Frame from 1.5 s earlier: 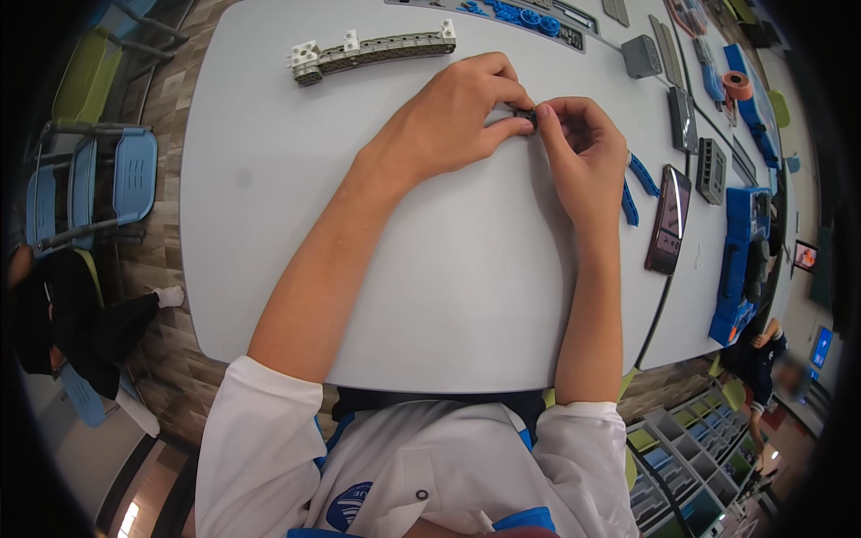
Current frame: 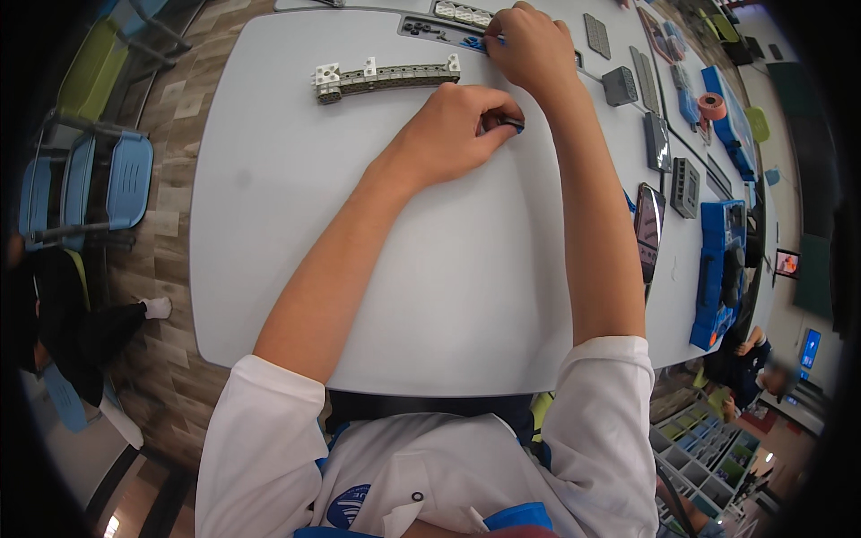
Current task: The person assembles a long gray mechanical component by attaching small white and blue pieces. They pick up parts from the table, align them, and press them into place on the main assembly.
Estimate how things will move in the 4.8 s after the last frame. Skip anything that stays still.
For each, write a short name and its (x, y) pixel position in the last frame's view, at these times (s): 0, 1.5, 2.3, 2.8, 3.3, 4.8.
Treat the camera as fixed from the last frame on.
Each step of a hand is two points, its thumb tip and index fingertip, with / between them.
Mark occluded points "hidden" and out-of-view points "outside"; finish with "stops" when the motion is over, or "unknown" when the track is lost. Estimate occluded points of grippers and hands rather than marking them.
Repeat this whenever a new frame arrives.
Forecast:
long gray perforated beam assembly with white connectors: (387, 78) (387, 78) (387, 78) (387, 78) (387, 78) (530, 99)
small gray plate with blue pins: (513, 124) (524, 91) (529, 99) (532, 106) (518, 112) (555, 112)
left hand: (508, 132)/(515, 120) (516, 92)/(512, 85) (516, 99)/(518, 90) (516, 104)/(522, 99) (504, 89)/(511, 84) (536, 108)/(535, 89)
right hand: (500, 34)/(502, 36) (529, 112)/(536, 105) (536, 112)/(544, 94) (523, 119)/(528, 99) (511, 128)/(524, 99) (559, 119)/(558, 102)

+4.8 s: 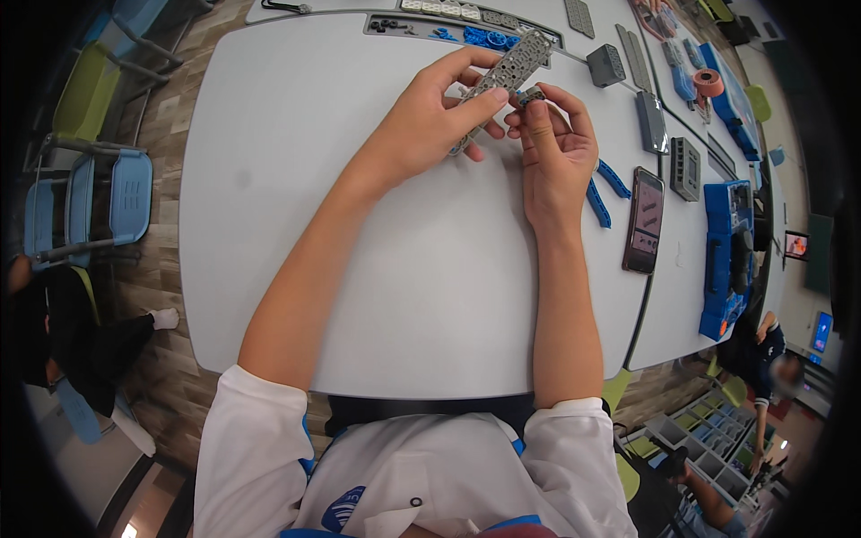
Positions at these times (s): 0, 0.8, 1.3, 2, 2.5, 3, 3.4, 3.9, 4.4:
long gray perforated beam assembly with white connectors: (498, 83) (503, 98) (503, 101) (491, 97) (498, 89) (499, 88) (498, 89) (491, 90) (491, 90)
small gray plate with blue pins: (531, 95) (546, 97) (546, 97) (505, 101) stops
left hand: (507, 93)/(508, 73) (496, 115)/(508, 91) (498, 118)/(507, 96) (502, 120)/(501, 95) (500, 110)/(505, 91) stops
right hand: (535, 102)/(535, 85) (553, 102)/(554, 83) (555, 101)/(556, 82) (511, 111)/(514, 94) (654, 236)/(658, 221) (648, 242)/(663, 204) (659, 244)/(660, 222) (664, 246)/(659, 223) (668, 246)/(658, 223)

